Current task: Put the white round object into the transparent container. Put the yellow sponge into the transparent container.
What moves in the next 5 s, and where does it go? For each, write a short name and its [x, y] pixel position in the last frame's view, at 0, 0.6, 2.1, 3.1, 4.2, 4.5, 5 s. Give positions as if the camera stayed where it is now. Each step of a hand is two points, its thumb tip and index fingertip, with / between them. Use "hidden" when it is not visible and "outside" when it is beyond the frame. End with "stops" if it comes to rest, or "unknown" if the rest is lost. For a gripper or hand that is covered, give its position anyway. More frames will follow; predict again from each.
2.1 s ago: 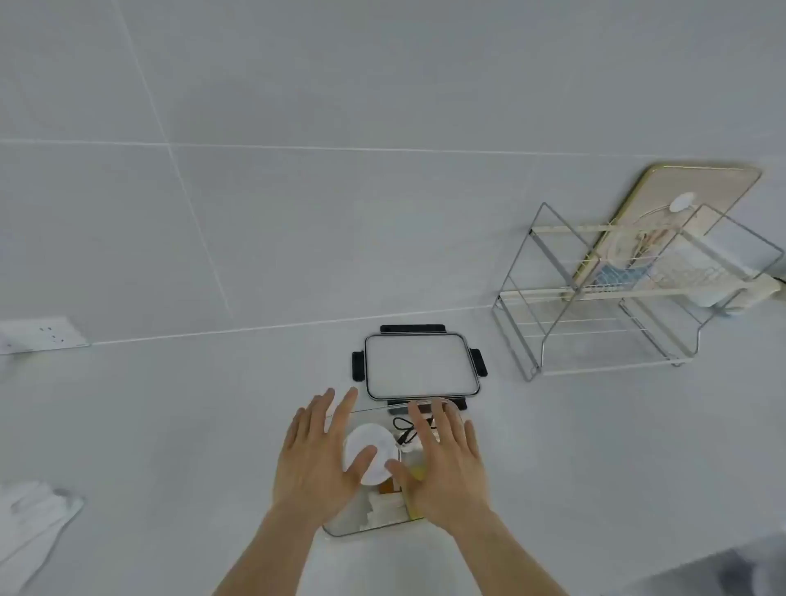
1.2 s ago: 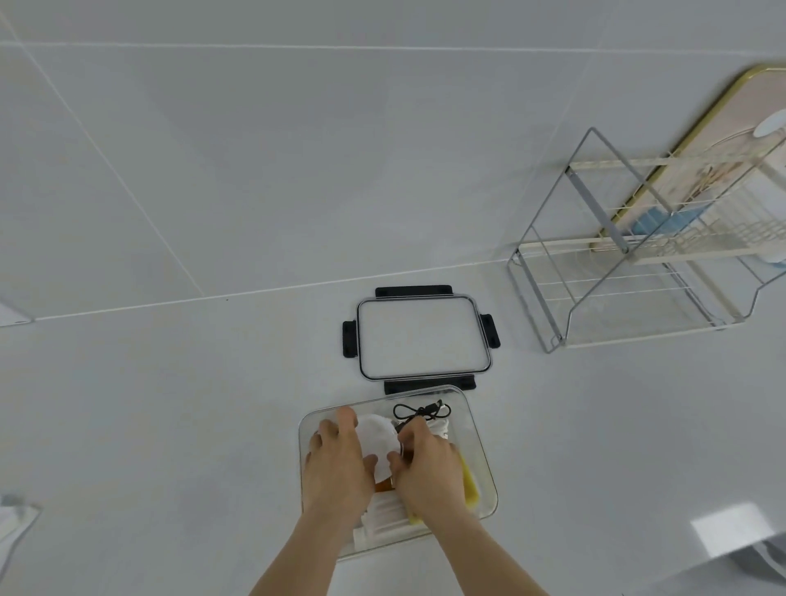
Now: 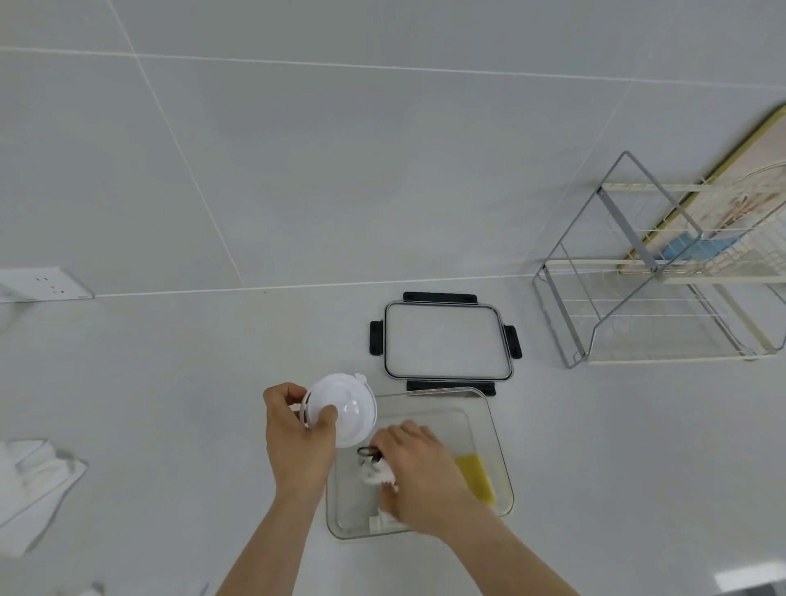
white round lidded cup: [340, 409] [336, 408] [453, 429] [448, 430] [454, 428] [454, 428] [454, 436]
yellow sponge: [472, 480] [472, 480] [472, 480] [474, 480] [482, 466] [479, 466] [449, 460]
coiled black cable: [370, 453] [357, 465] [364, 456] [364, 456] [364, 456] [364, 456] [382, 471]
coiled white cable: [377, 472] [368, 508] stops
left hand: [328, 412]/[303, 394] [325, 410]/[297, 393] [431, 442]/[413, 419] [420, 430]/[412, 420] [431, 434]/[411, 420] [451, 436]/[414, 418] [358, 459]/[382, 432]
right hand: [390, 485]/[381, 454] [376, 478]/[357, 469] [455, 487]/[456, 446] [455, 508]/[482, 453] [453, 480]/[492, 442] [451, 484]/[490, 444] [427, 469]/[456, 430]

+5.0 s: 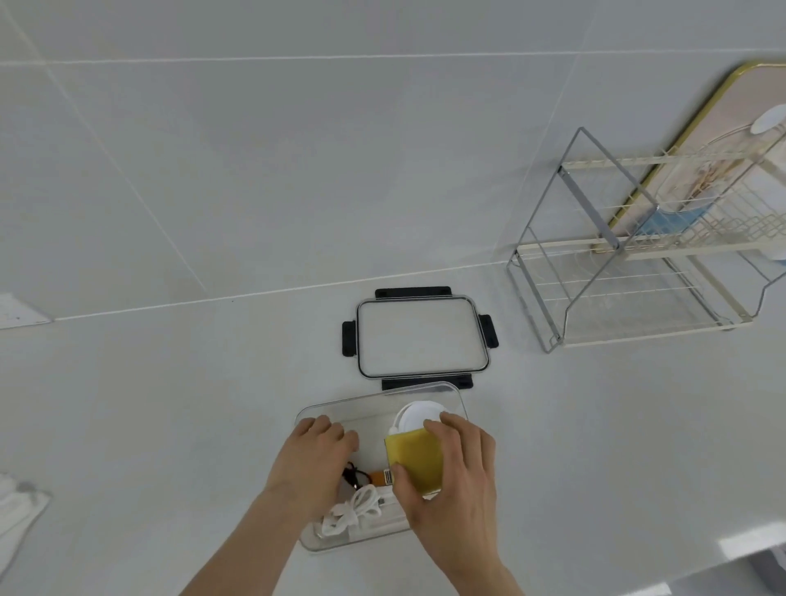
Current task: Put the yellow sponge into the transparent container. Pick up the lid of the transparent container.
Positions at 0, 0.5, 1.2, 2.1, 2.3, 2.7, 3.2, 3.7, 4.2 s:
yellow sponge: [416, 460] [380, 431] [326, 443] [341, 441] [341, 441] [341, 441] [341, 441] [341, 441] [341, 432]
coiled black cable: [354, 476] [355, 484] [319, 491] [348, 484] [354, 483] [366, 480] [361, 493] [342, 493] [337, 481]
coiled white cable: [351, 510] [351, 510] [351, 510] [364, 507] [366, 509] [368, 506] [360, 517] [348, 520] [341, 508]
left hand: [330, 466]/[354, 436] [321, 479]/[329, 464] [293, 497]/[306, 462] [362, 511]/[363, 478] [350, 513]/[353, 472] [342, 505]/[351, 472] [331, 515]/[356, 478] [321, 475]/[287, 430] [280, 429]/[287, 415]
right hand: [396, 470]/[424, 428] [362, 433]/[387, 403] [330, 444]/[335, 424] [380, 510]/[355, 481] [389, 504]/[352, 486] [396, 498]/[380, 483] [394, 496]/[391, 496] [433, 462]/[464, 413] [453, 435]/[471, 403]

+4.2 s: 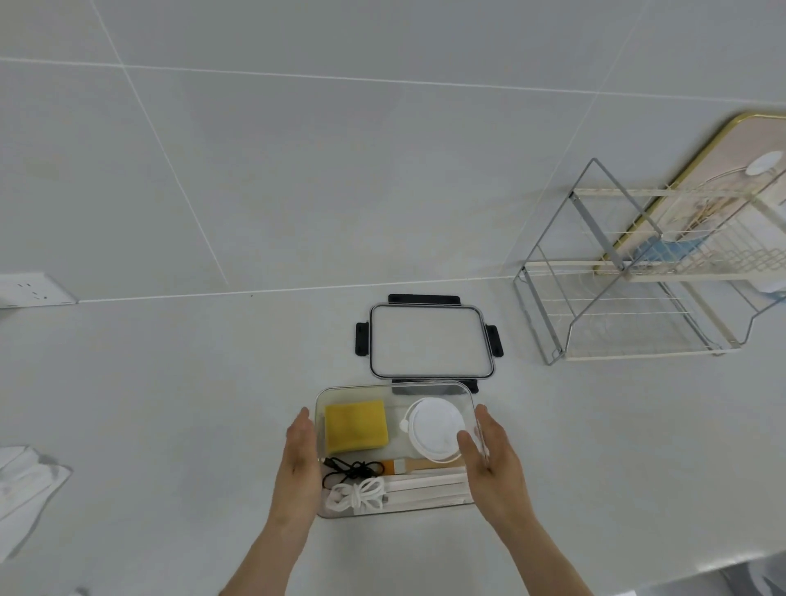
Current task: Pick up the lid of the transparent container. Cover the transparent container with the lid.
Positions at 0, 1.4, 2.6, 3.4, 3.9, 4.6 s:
clear lid with black latches: [430, 342] [429, 349] [402, 347] [397, 447] stops
left hand: [305, 416]/[307, 405] [343, 334]/[352, 331] [303, 353]/[315, 345] [319, 449]/[314, 431] [315, 446]/[310, 435] [321, 457]/[300, 436]
right hand: [462, 434]/[479, 406] [505, 346]/[493, 340] [492, 351]/[490, 337] [484, 438]/[490, 414] [492, 430]/[490, 412] [492, 435]/[490, 426]

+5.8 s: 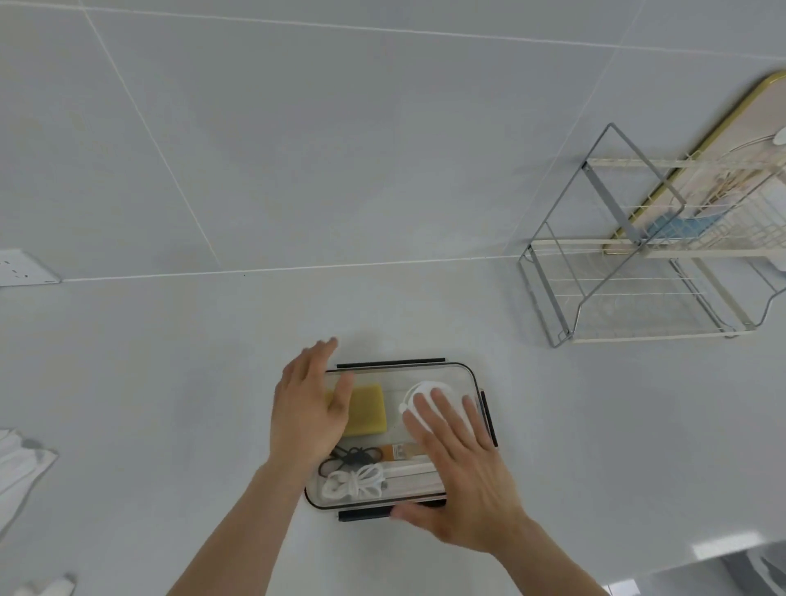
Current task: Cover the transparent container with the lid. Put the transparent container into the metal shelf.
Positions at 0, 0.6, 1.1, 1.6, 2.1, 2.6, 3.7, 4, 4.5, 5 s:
white round lidded cup: [427, 406] [427, 406] [427, 406] [427, 406] [431, 395] [474, 380] [720, 335] [699, 308] [683, 292] [703, 278]
yellow sponge: [361, 410] [361, 410] [361, 410] [361, 410] [350, 392] [385, 370] [668, 323] [654, 299] [639, 288] [666, 272]
clear lid with black latches: [395, 433] [397, 412] [394, 410] [392, 411] [390, 412] [433, 398] [729, 339] [703, 310] [677, 293] [694, 281]
transparent rectangular container: [395, 436] [395, 436] [395, 436] [395, 436] [391, 416] [431, 398] [705, 345] [683, 317] [663, 299] [683, 287]
coiled black cable: [351, 458] [351, 458] [351, 458] [351, 458] [353, 435] [385, 415] [659, 363] [647, 336] [637, 321] [669, 308]
coiled white cable: [354, 482] [354, 482] [354, 482] [354, 482] [353, 457] [388, 438] [655, 382] [637, 351] [619, 336] [635, 326]
left hand: [346, 374]/[331, 339] [374, 350]/[376, 344] [381, 360]/[378, 334] [341, 401]/[294, 365] [338, 413]/[305, 377] [372, 393]/[336, 349] [678, 344]/[628, 327] [661, 321]/[622, 305] [643, 311]/[613, 301] [704, 326]/[671, 288]
right hand: [390, 504]/[409, 408] [388, 489]/[392, 400] [386, 489]/[392, 399] [441, 392]/[480, 360] [442, 401]/[473, 371] [495, 397]/[529, 356] [785, 338]/outside [746, 311]/[758, 294] [711, 300]/[723, 282] [712, 329]/[701, 286]

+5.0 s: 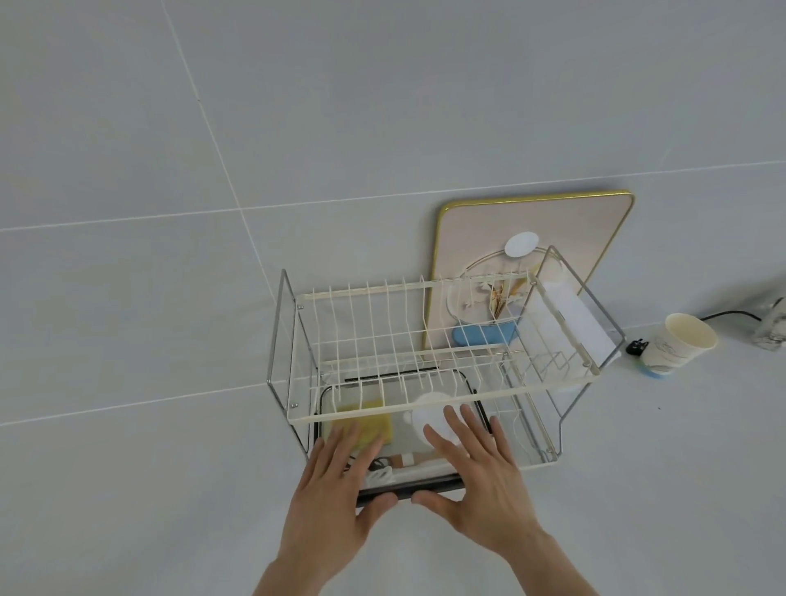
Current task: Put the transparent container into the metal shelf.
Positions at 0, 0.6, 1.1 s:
white round lidded cup: [435, 418] [426, 386] [422, 386]
yellow sponge: [365, 423] [356, 390] [349, 390]
clear lid with black latches: [399, 431] [392, 397] [390, 395]
transparent rectangular container: [399, 435] [392, 400] [390, 399]
coiled black cable: [377, 465] [372, 424] [361, 424]
coiled white cable: [379, 476] [373, 436] hidden
left hand: [394, 495]/[382, 438] [384, 449]/[371, 407] [373, 476]/[368, 422]
right hand: [413, 495]/[427, 430] [406, 450]/[418, 399] [394, 455]/[415, 402]

